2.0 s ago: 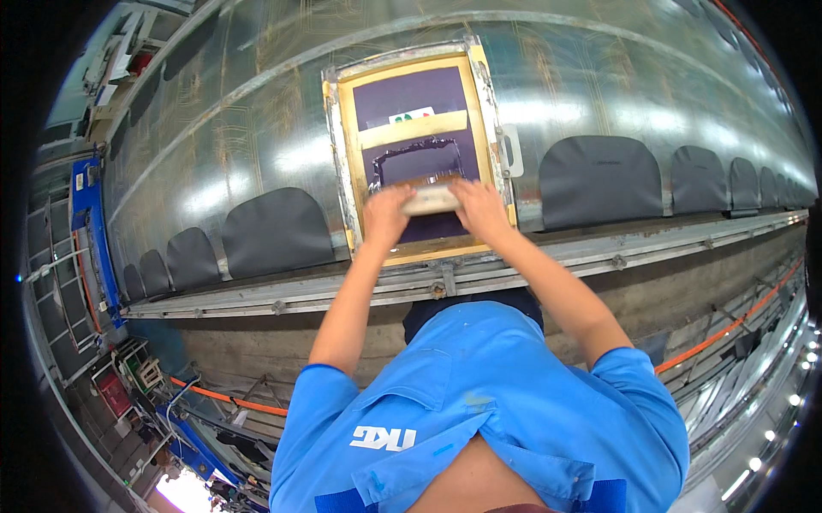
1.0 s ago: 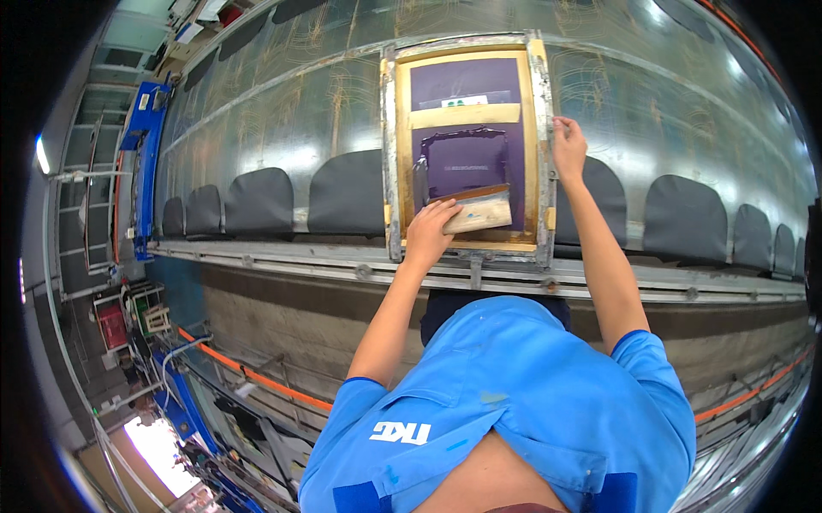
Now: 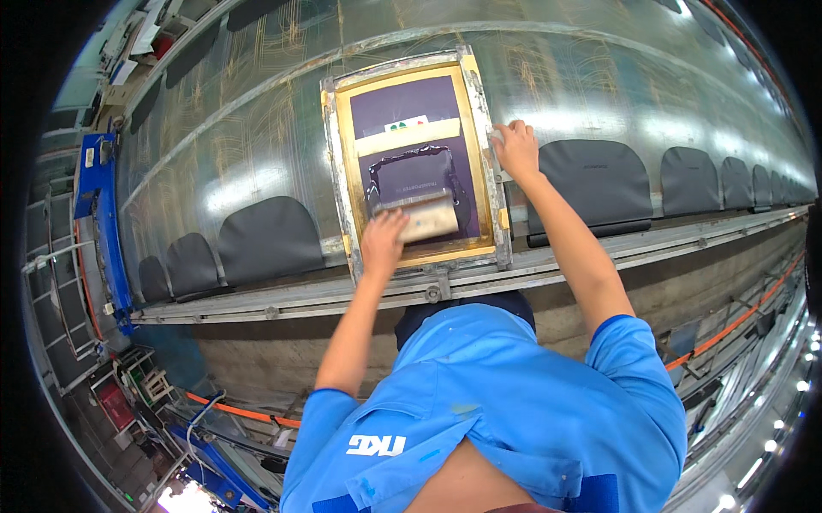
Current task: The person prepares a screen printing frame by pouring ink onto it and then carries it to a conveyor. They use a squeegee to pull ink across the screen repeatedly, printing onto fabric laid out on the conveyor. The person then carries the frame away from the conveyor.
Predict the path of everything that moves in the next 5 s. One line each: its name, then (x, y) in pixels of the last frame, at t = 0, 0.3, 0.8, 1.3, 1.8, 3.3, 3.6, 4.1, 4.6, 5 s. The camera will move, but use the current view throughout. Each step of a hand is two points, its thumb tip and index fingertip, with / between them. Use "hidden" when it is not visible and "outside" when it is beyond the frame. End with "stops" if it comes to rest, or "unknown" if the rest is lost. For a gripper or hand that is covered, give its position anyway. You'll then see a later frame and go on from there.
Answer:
wooden squeegee: (419, 218) (418, 173) (415, 165) (423, 214) (430, 220) (409, 201) (404, 180) (416, 221) stops
left hand: (393, 241)/(406, 214) (393, 187)/(403, 167) (392, 182)/(400, 164) (400, 227)/(407, 210) (409, 239)/(416, 213) (388, 213)/(396, 195) (382, 190)/(388, 174) (393, 233)/(400, 217) (396, 242)/(399, 218) (401, 243)/(405, 220)
right hand: (487, 135)/(493, 127) (445, 182)/(438, 159) (450, 174)/(441, 156) (478, 157)/(489, 143) (501, 114)/(502, 111) (433, 210)/(425, 191) (431, 182)/(422, 165) (442, 216)/(440, 196) (486, 124)/(488, 123) (477, 138)/(476, 136)

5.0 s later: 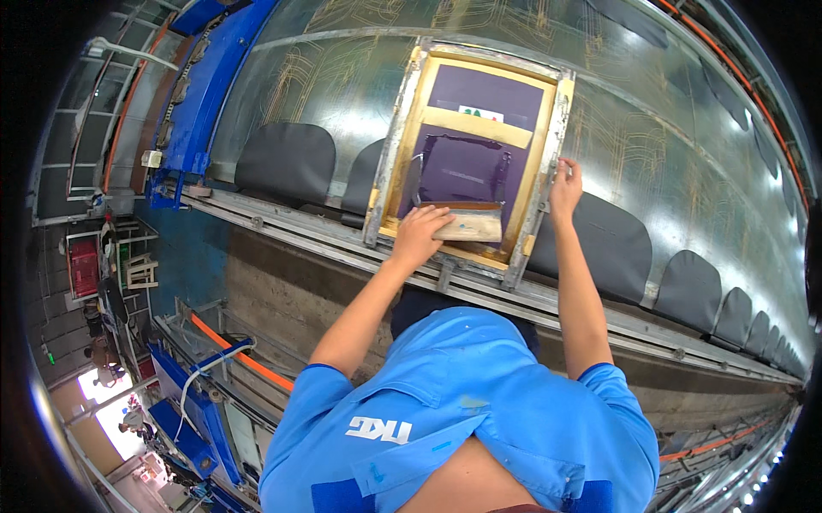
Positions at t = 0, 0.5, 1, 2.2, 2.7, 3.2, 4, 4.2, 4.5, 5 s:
screen printing frame with purple mesh: (471, 153) (477, 166) (474, 153) (479, 158) (391, 134) (348, 133) stops
wooden squeegee: (464, 223) (446, 264) (476, 174) (468, 214) (369, 194) (316, 196) (330, 166) (329, 176) (342, 138) (332, 143)
left hand: (437, 239)/(453, 213) (419, 266)/(443, 248) (448, 177)/(465, 162) (443, 224)/(460, 201) (347, 214)/(358, 188) (290, 210)/(302, 188) (312, 172)/(324, 158) (309, 183)/(323, 168) (321, 140)/(335, 128) (312, 152)/(325, 135)
right hand: (561, 161)/(560, 160) (564, 174)/(565, 175) (498, 194)/(500, 174) (571, 161)/(569, 160) (474, 122)/(475, 124) (415, 120)/(421, 121) (346, 183)/(348, 163) (344, 194)/(346, 171) (357, 152)/(361, 135) (424, 131)/(442, 123)

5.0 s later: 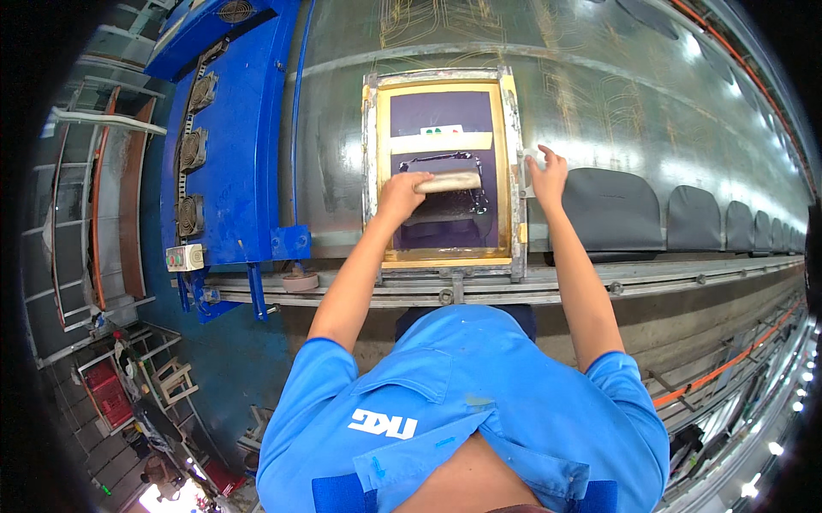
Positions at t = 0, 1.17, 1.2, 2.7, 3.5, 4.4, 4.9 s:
screen printing frame with purple mesh: (442, 168) (406, 145) (397, 149) (233, 380) (183, 300) (183, 175) (191, 128)
wooden squeegee: (444, 182) (346, 231) (339, 238) (265, 423) (189, 344) (167, 207) (171, 148)
left hand: (420, 195)/(432, 174) (323, 250)/(334, 241) (316, 263)/(328, 252) (263, 434)/(270, 426) (182, 348)/(191, 344) (169, 168)/(178, 168) (173, 127)/(181, 127)
right hand: (531, 157)/(543, 147) (547, 127)/(546, 108) (542, 125)/(540, 104) (205, 335)/(202, 335) (170, 276)/(172, 277) (183, 159)/(186, 158) (193, 113)/(195, 113)

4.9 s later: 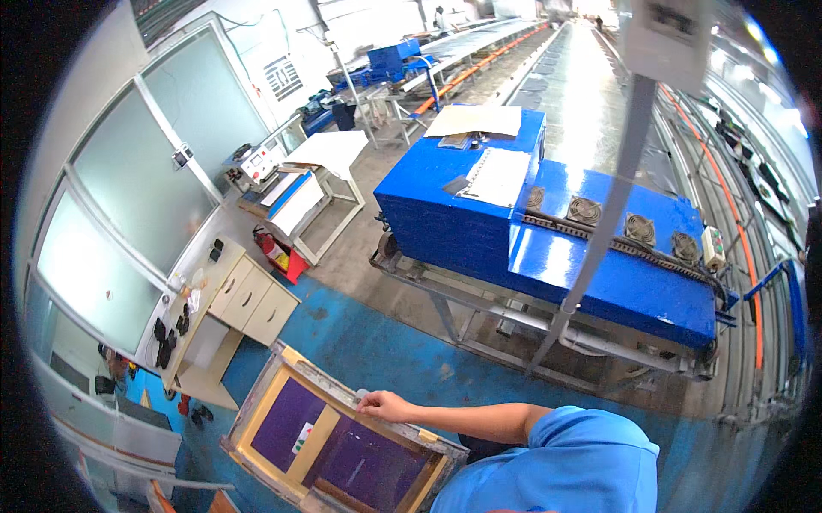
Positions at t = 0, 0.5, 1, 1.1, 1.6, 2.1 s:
screen printing frame with purple mesh: (339, 449) (286, 338) (276, 266) (283, 250) (330, 205) (364, 162)
wooden squeegee: (337, 500) (272, 391) (254, 310) (258, 288) (298, 227) (336, 181)
left hand: (314, 459)/(320, 455) (263, 376)/(272, 379) (241, 312)/(247, 318) (245, 288)/(252, 292) (289, 221)/(292, 228) (327, 174)/(330, 183)
right hand: (359, 410)/(357, 410) (316, 306)/(314, 309) (316, 246)/(315, 248) (326, 235)/(327, 237) (367, 208)/(367, 210) (395, 162)/(395, 163)

